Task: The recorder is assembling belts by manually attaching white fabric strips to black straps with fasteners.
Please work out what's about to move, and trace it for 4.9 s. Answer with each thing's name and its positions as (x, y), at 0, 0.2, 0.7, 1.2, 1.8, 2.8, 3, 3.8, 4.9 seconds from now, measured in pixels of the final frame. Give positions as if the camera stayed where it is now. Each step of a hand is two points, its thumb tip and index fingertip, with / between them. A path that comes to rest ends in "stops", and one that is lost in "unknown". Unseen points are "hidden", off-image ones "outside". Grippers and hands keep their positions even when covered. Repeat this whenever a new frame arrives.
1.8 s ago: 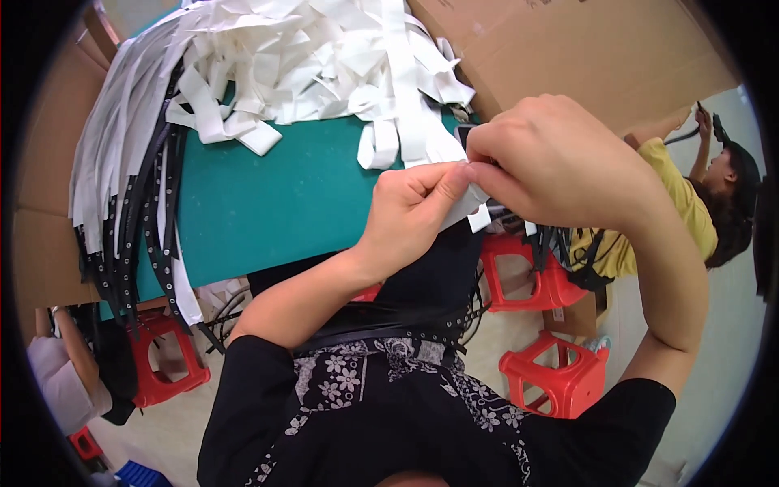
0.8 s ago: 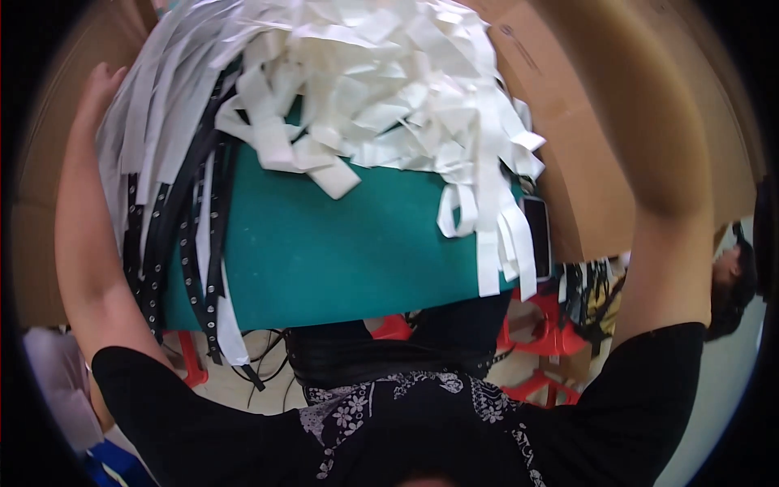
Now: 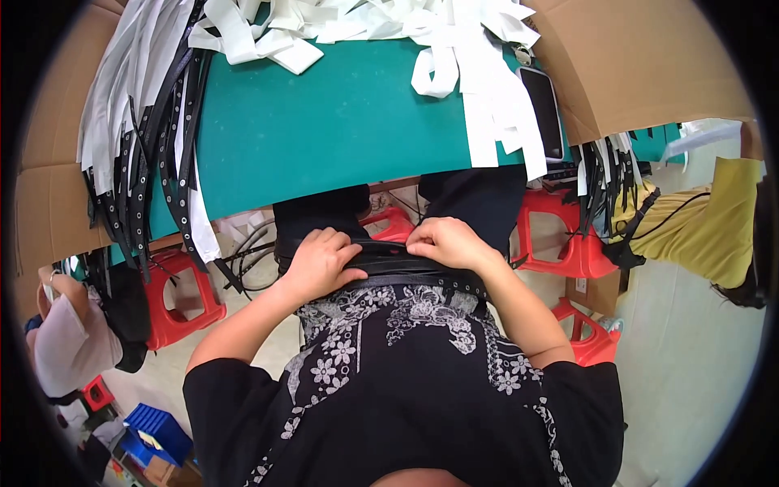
black strap with eyelets: hidden hidden hidden (594, 170) (573, 152) (479, 171) (458, 164) (465, 179) (511, 253)
white fabric sleeve: hidden hidden hidden hidden (465, 71) (471, 213) (433, 222) (456, 220) (423, 241)
left hand: (358, 272)/(357, 252) (350, 297)/(350, 281) (516, 333)/(530, 335) (457, 83)/(471, 75) (453, 68)/(457, 67) (459, 216)/(452, 220) (421, 237)/(416, 223) (461, 244)/(462, 209) (414, 237)/(403, 233)
right hand: (415, 246)/(415, 239) (420, 275)/(421, 270) (398, 176)/(374, 209) (594, 164)/(584, 147) (573, 152)/(559, 132) (481, 229)/(485, 205) (462, 206)/(464, 200) (466, 223)/(475, 221) (539, 257)/(536, 234)

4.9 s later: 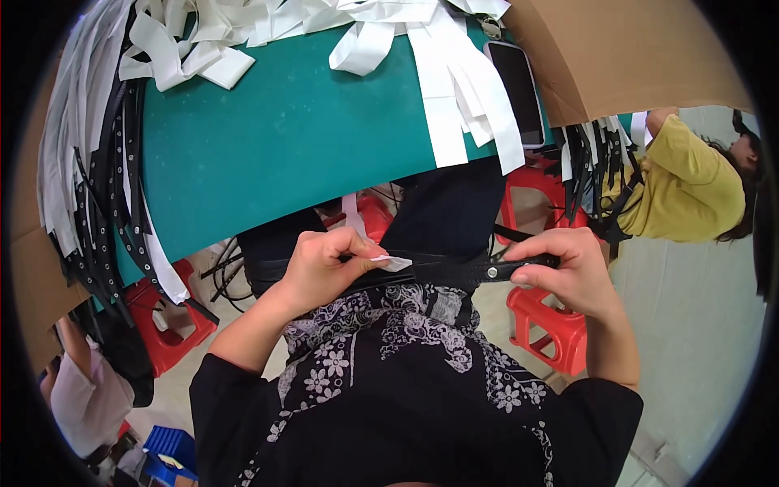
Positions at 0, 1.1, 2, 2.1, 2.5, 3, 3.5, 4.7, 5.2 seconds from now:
black strap with eyelets: (487, 272) (481, 264) (452, 238) (447, 233) (432, 227) (414, 221) (415, 225) (479, 203) (487, 200)
white fabric sleeve: (389, 262) (379, 276) (356, 243) (354, 244) (351, 242) (357, 247) (396, 248) (395, 210) (455, 205)
left hand: (379, 258)/(367, 256) (372, 268)/(368, 263) (368, 250)/(369, 242) (367, 249)/(365, 239) (363, 249)/(364, 241) (373, 260)/(364, 247) (403, 257)/(377, 253) (414, 188)/(414, 201) (462, 181)/(460, 200)
right hand: (519, 275)/(515, 248) (512, 254)/(511, 244) (489, 226)/(487, 214) (480, 231)/(483, 216) (459, 237)/(469, 218) (438, 230)/(447, 213) (437, 228)/(439, 210) (536, 226)/(538, 237) (503, 213)/(515, 208)

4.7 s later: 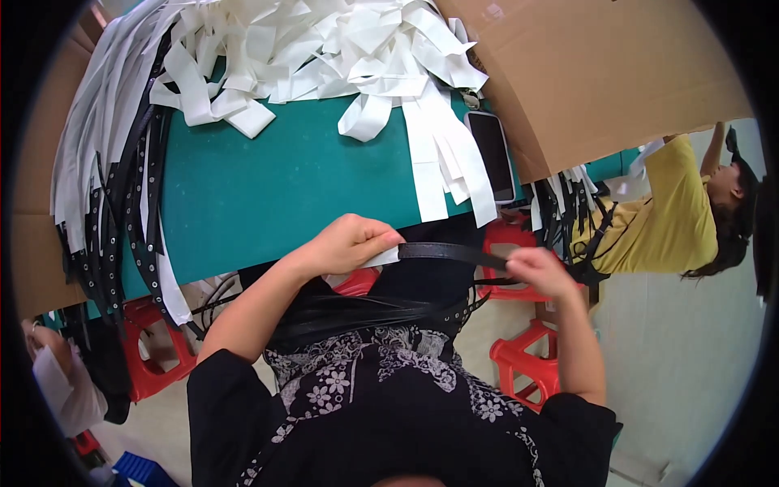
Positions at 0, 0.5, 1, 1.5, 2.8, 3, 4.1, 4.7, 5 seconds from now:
black strap with eyelets: (456, 252) (460, 245) (492, 221) (489, 176) (496, 142) (484, 135) (491, 127) hidden (84, 93)
white fabric sleeve: (383, 257) (434, 250) (399, 233) (411, 231) (428, 183) (429, 183) (491, 127) hidden (84, 93)
left hand: (399, 238)/(399, 249) (439, 230)/(437, 247) (408, 203)/(421, 215) (419, 203)/(430, 216) (436, 129)/(452, 162) (442, 112)/(464, 120) (424, 272)/(420, 264) unknown
right hand: (507, 269)/(510, 279) (473, 254)/(483, 250) (584, 211)/(595, 211) (558, 168)/(577, 159) (540, 136)/(554, 145) (526, 127)/(533, 124) (575, 17)/(568, 12) unknown

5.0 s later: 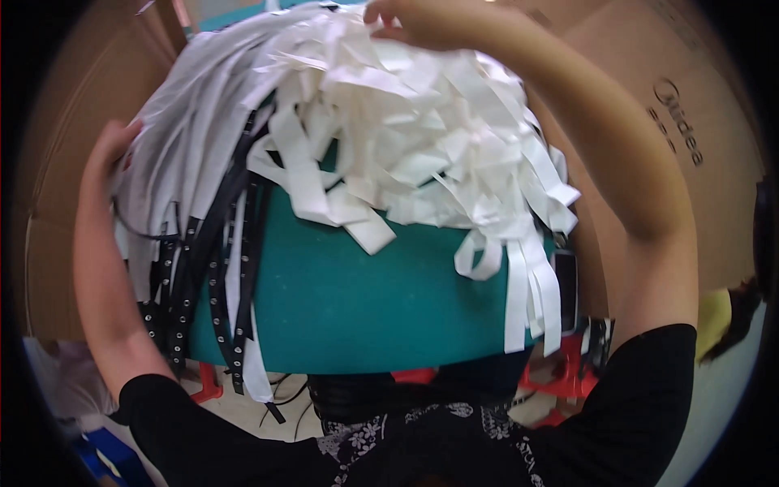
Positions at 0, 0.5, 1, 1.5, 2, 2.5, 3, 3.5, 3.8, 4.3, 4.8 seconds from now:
black strap with eyelets: hidden hidden hidden (445, 381) (449, 398) (595, 396) (598, 369) (590, 350) (551, 352) (583, 395) (582, 376)
white fabric sleeve: hidden hidden hidden hidden hidden (558, 321) (547, 410) (490, 396) (514, 382) (545, 366) (505, 395)
left hand: (140, 120)/(133, 141) (409, 407)/(417, 393) (385, 401)/(385, 396) (382, 408)/(376, 402) (484, 456)/(487, 452) (533, 414)/(551, 408) (556, 444)/(549, 446) (528, 326)/(530, 316) (479, 375)/(513, 368) (444, 360)/(440, 355) (417, 354)/(415, 343)
right hand: (386, 33)/(386, 21) (484, 409)/(482, 400) (464, 406)/(466, 404) (483, 387)/(485, 385) (532, 382)/(479, 394) (633, 348)/(619, 343) (577, 375)/(558, 365) (571, 361)/(561, 338) (512, 381)/(522, 348) (618, 367)/(618, 365) (560, 374)/(560, 375)

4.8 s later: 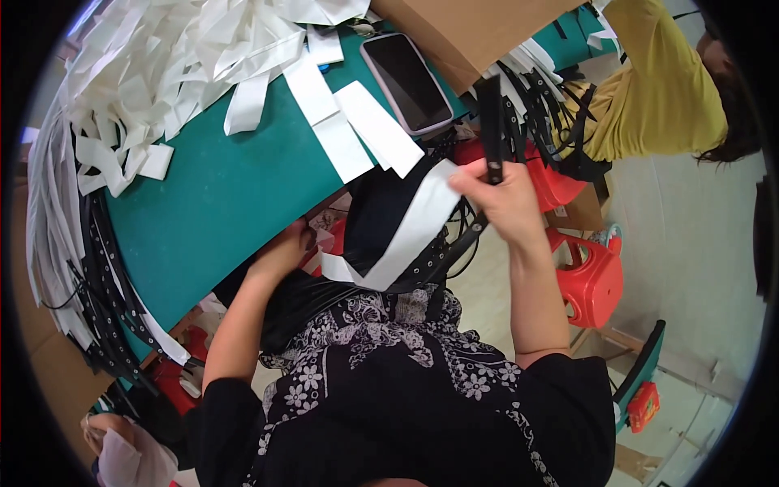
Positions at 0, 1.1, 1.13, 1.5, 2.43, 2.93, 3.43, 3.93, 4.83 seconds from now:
black strap with eyelets: (492, 170) (326, 228) (322, 218) (365, 205) (358, 268) (353, 268) (351, 252) (364, 224) (420, 204)
white fabric sleeve: (408, 237) (318, 267) (318, 265) (317, 270) (313, 307) (314, 298) (317, 275) (295, 260) (331, 243)
left hand: (306, 237)/(300, 227) (323, 274)/(311, 278) (322, 275)/(308, 277) (319, 284)/(301, 289) (314, 316)/(303, 321) (315, 310)/(303, 310) (321, 277)/(322, 266) (298, 247)/(304, 244) (327, 219)/(338, 218)
right hand: (451, 179)/(454, 181) (336, 261)/(339, 245) (344, 246)/(343, 234) (403, 206)/(403, 208) (386, 255)/(377, 240) (381, 255)/(373, 241) (376, 253)/(376, 240) (405, 202)/(410, 197) (502, 183)/(530, 169)

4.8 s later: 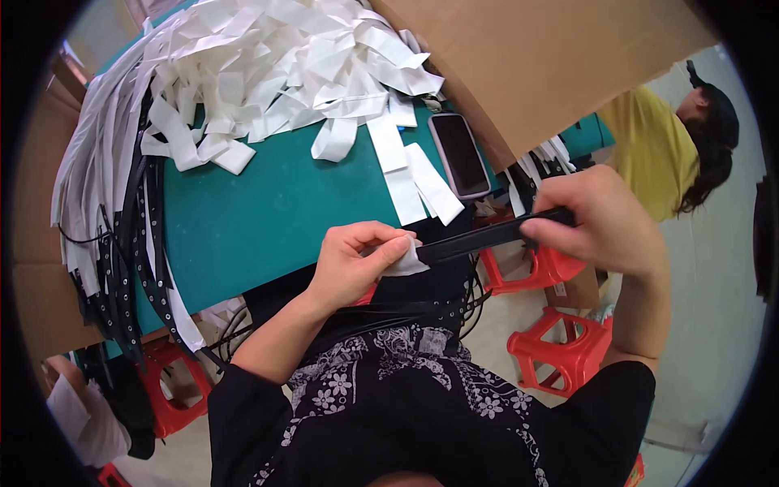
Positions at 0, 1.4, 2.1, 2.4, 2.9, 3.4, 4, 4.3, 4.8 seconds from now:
black strap with eyelets: (481, 237) (473, 210) (436, 195) (441, 188) (350, 141) (68, 115) hidden hidden hidden
white fabric sleeve: (405, 259) (379, 240) (413, 235) (380, 230) (336, 224) (68, 115) hidden hidden hidden
white fabric sleeve: hidden hidden hidden hidden hidden hidden (312, 42) (356, 180) (455, 236)
left hand: (403, 242)/(408, 244) (372, 213)/(377, 221) (401, 192)/(408, 202) (366, 198)/(375, 209) (319, 192)/(329, 162) (51, 161)/(62, 174) (190, 100)/(178, 62) (344, 150)/(361, 109) (336, 283)/(323, 242)
right hand: (534, 228)/(551, 221) (547, 201)/(558, 211) (446, 207)/(466, 188) (485, 179)/(500, 176) (339, 174)/(363, 155) unknown

